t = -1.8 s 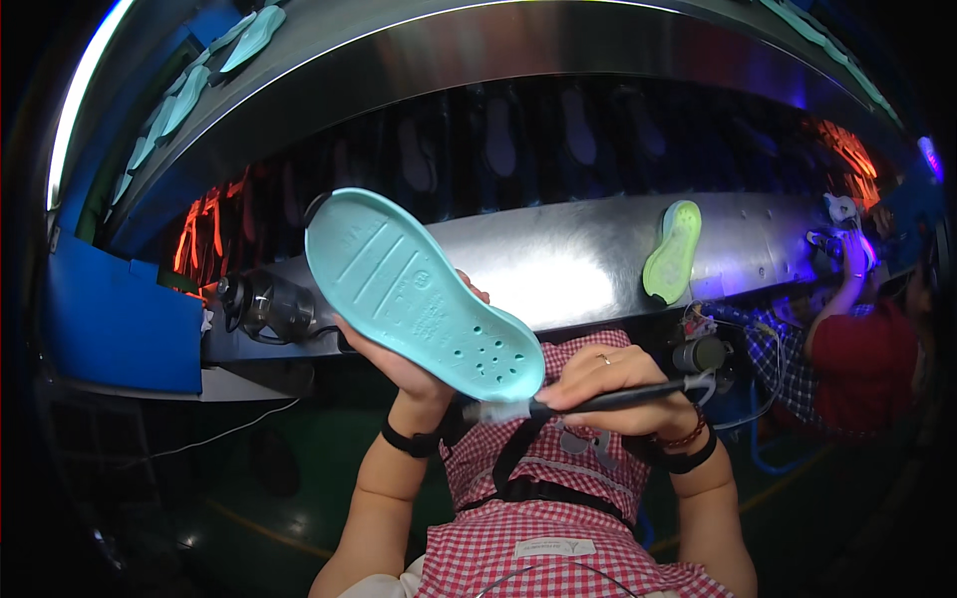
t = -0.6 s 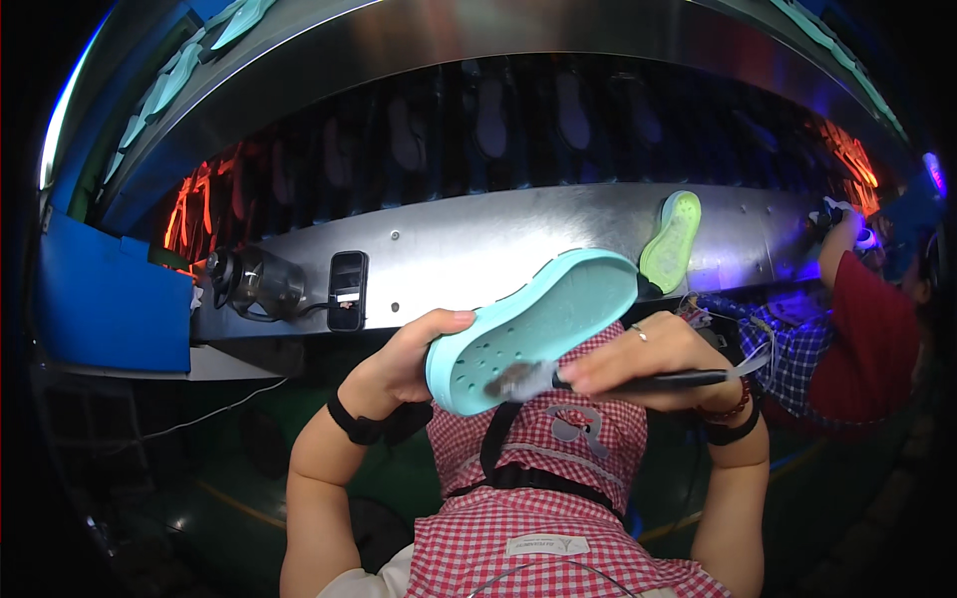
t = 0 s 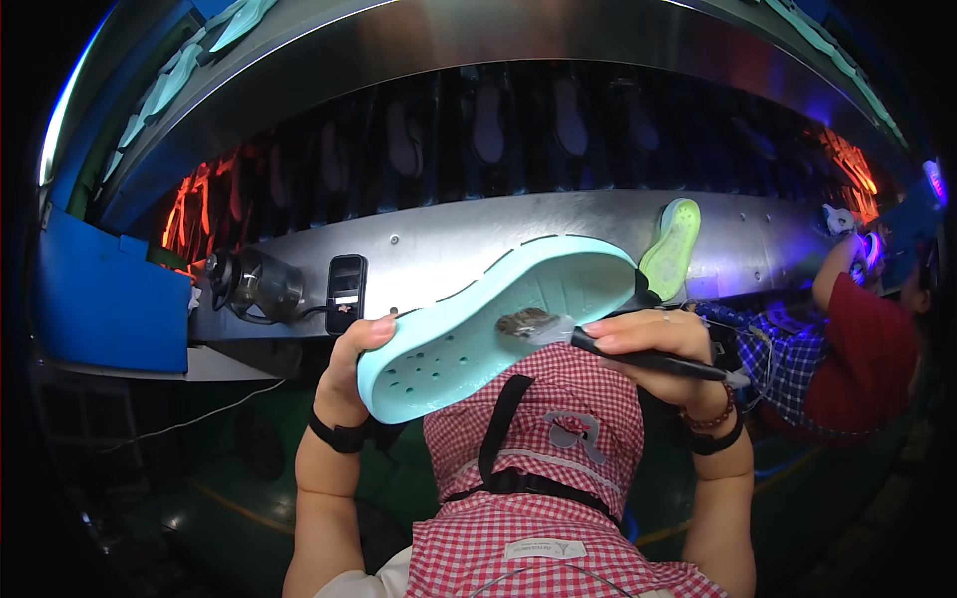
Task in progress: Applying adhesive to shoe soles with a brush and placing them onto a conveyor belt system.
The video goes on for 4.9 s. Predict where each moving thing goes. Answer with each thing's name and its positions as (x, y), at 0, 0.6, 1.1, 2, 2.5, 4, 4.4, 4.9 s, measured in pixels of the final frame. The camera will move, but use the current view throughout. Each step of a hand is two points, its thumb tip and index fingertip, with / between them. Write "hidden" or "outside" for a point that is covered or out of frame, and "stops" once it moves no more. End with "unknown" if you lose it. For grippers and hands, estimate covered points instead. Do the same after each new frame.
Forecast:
black-handled glue brush: (621, 348) (557, 338) (553, 396) (577, 361) (584, 364) (615, 286) (641, 325) (652, 292)
turquoise shoe sole: (493, 326) (477, 320) (450, 308) (461, 248) (485, 228) (527, 296) (498, 251) outside
left hand: (373, 321)/(438, 318) (401, 286)/(485, 268) (363, 292)/(464, 251) (398, 288)/(481, 252) (412, 272)/(473, 243) (478, 292)/(519, 292) (418, 276)/(469, 258) outside
right hand: (600, 381)/(593, 369) (532, 355)/(526, 330) (530, 403)/(516, 377) (559, 381)/(548, 355) (562, 401)/(551, 377) (607, 302)/(592, 285) (659, 330)/(643, 310) (664, 296)/(652, 278)

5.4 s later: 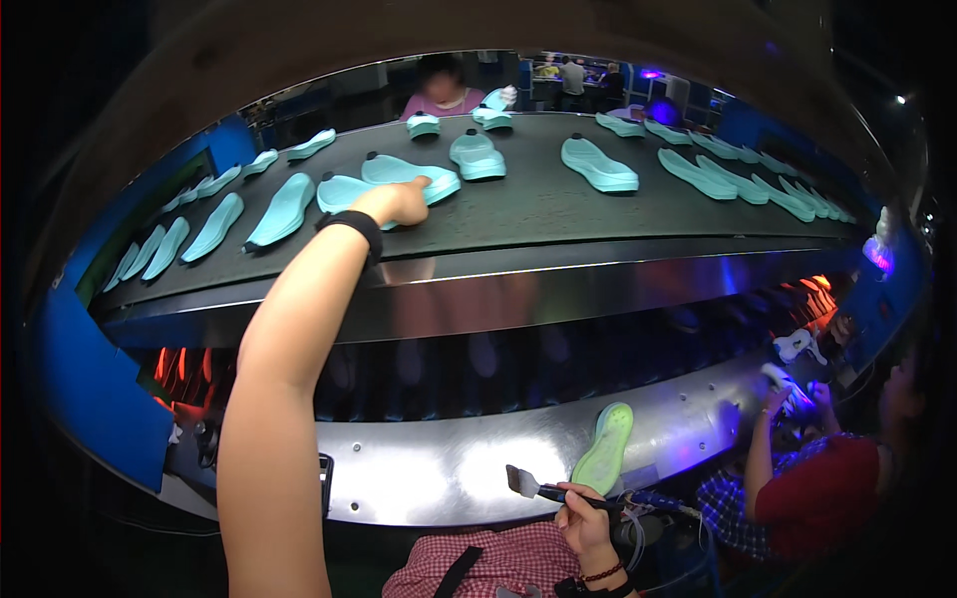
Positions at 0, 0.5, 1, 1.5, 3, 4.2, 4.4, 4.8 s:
black-handled glue brush: (565, 495) (595, 508) (586, 494) (616, 485) (472, 557) (486, 558) (491, 585) (491, 592)
turquoise shoe sole: (351, 196) (428, 157) (523, 184) (415, 363) (448, 528) (409, 467) (449, 485) (480, 546)
left hand: (412, 209)/(423, 177) (433, 197)/(453, 180) (500, 219)/(486, 202) (383, 458)/(408, 418) (391, 510)/(443, 498) (350, 519)/(413, 491) (384, 517)/(434, 506) (428, 543)/(467, 538)
right hand: (570, 493)/(560, 485) (602, 508)/(592, 499) (583, 501)/(581, 484) (617, 492)/(619, 476) (453, 566)/(447, 550) (481, 567)/(473, 552) (480, 590)/(470, 576) outside/(479, 595)

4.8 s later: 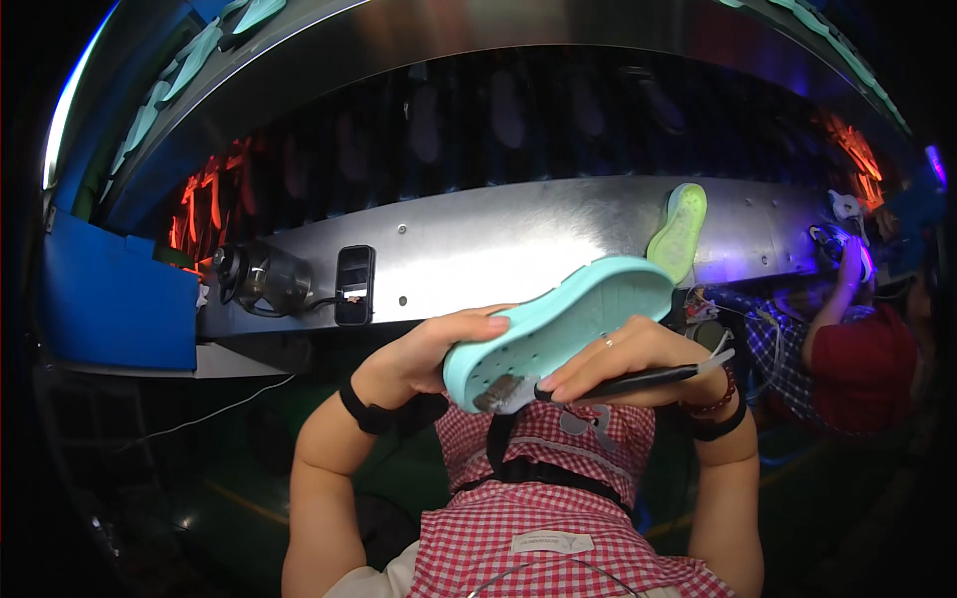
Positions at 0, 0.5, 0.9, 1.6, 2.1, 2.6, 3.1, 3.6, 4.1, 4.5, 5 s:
black-handled glue brush: (591, 387) (610, 355) (584, 355) (555, 410) (580, 347) (561, 379) (574, 359) (587, 391) (603, 378) (634, 371) (582, 334)
turquoise shoe sole: (556, 329) (513, 336) (469, 319) (456, 303) (429, 266) (466, 223) (494, 212) (546, 286) (537, 327) (521, 319) (531, 289)
left hand: (498, 319)/(541, 318) (422, 313)/(475, 316) (392, 275)/(482, 258) (371, 292)/(463, 248) (341, 268)/(436, 216) (394, 281)/(476, 240) (411, 270)/(467, 238) (480, 275)/(524, 282) (493, 304)/(523, 315) (478, 309)/(503, 316) (465, 297)/(508, 290)
right hand: (595, 407)/(576, 393) (604, 389)/(591, 368) (574, 372)/(565, 343) (537, 407)/(525, 386) (576, 362)/(563, 338) (548, 384)/(538, 357) (557, 372)/(545, 352) (581, 399)/(557, 389) (609, 386)/(585, 384) (623, 382)/(600, 370) (574, 339)/(566, 324)

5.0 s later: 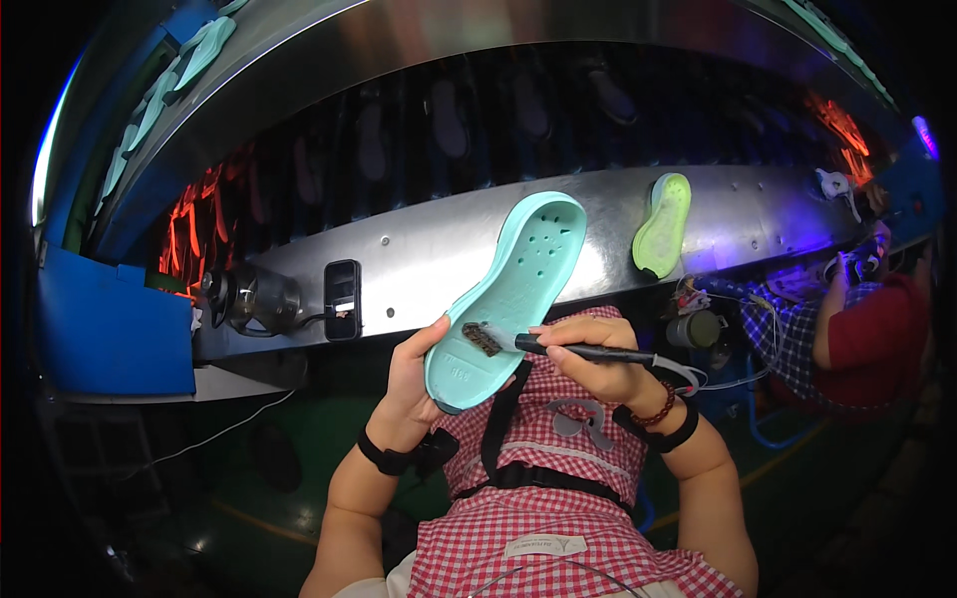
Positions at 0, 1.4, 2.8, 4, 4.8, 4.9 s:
black-handled glue brush: (561, 348) (638, 289) (527, 314) (577, 372) (587, 388) (582, 350)
turquoise shoe sole: (508, 302) outside stops
turquoise shoe sole: hidden outside (501, 307) (415, 283) (514, 252) (535, 255)
left hand: (441, 316)/(486, 303) outside (445, 294)/(499, 275) (324, 305)/(400, 229) (430, 299)/(491, 271) (448, 297)/(501, 270)
right hand: (553, 353)/(544, 339) (636, 301)/(638, 281) (518, 321)/(512, 300) (569, 381)/(558, 360) (566, 399)/(548, 373) (566, 386)/(551, 363)

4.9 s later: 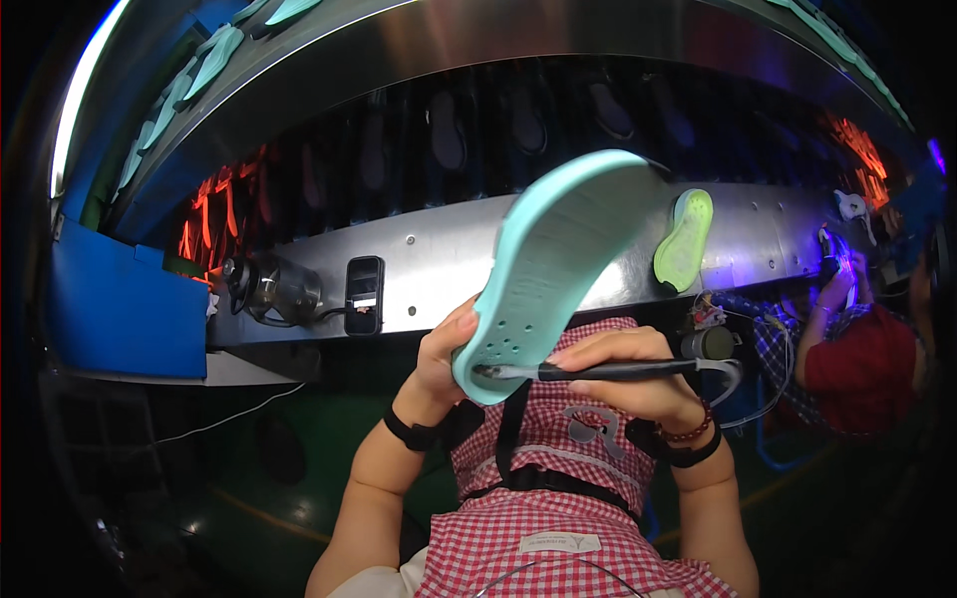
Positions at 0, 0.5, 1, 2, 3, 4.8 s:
black-handled glue brush: (591, 371) (617, 412) (608, 386) (599, 398) (592, 367) (627, 390)
turquoise shoe sole: (550, 272) (552, 340) (521, 337) (473, 329) (441, 289) (563, 351)
left hand: (461, 311)/(515, 285) (497, 335)/(536, 328) (426, 331)/(483, 327) (388, 307)/(474, 271) (344, 277)/(437, 222) (523, 323)/(548, 334)
right hand: (573, 405)/(559, 382) (609, 430)/(591, 418) (609, 404)/(597, 390) (577, 411)/(566, 393) (596, 387)/(584, 365) (630, 397)/(602, 397)

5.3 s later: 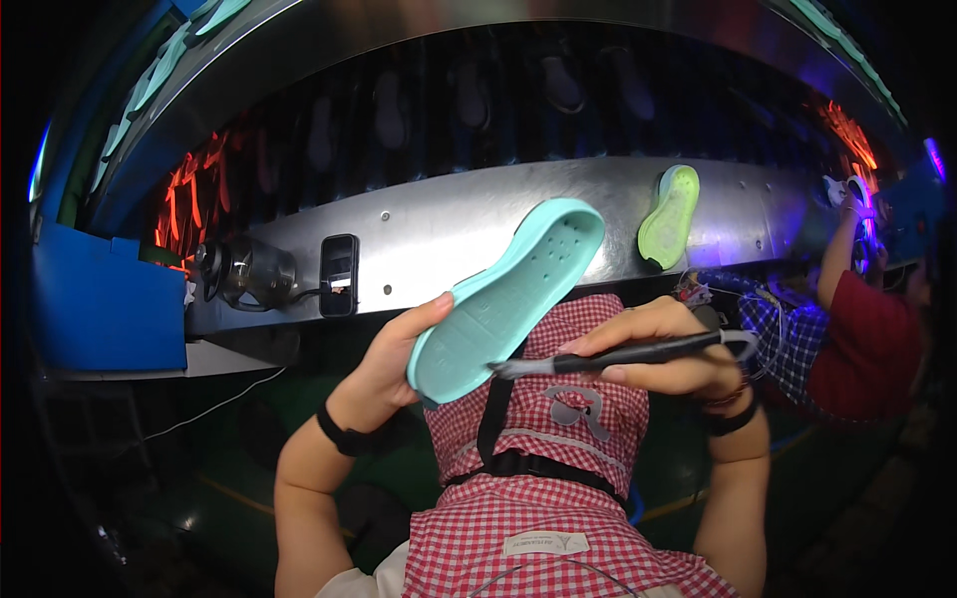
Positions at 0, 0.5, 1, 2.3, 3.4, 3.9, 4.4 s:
black-handled glue brush: (610, 356) (590, 307) (532, 293) (650, 294) (637, 262) (535, 283) (569, 292)
turquoise shoe sole: (505, 302) (510, 277) (489, 265) outside stops
turquoise shoe sole: hidden hidden hidden outside (499, 294) (511, 293) (513, 299)
left hand: (454, 296)/(494, 297) (455, 288)/(494, 277) (445, 275)/(481, 263) outside (441, 270)/(524, 268) (448, 269)/(505, 251) (438, 265)/(516, 247)
right hand: (605, 377)/(577, 347) (578, 315)/(572, 293) (527, 306)/(527, 271) (657, 301)/(657, 284) (644, 261)/(639, 245) (525, 290)/(520, 268) (552, 307)/(542, 285)

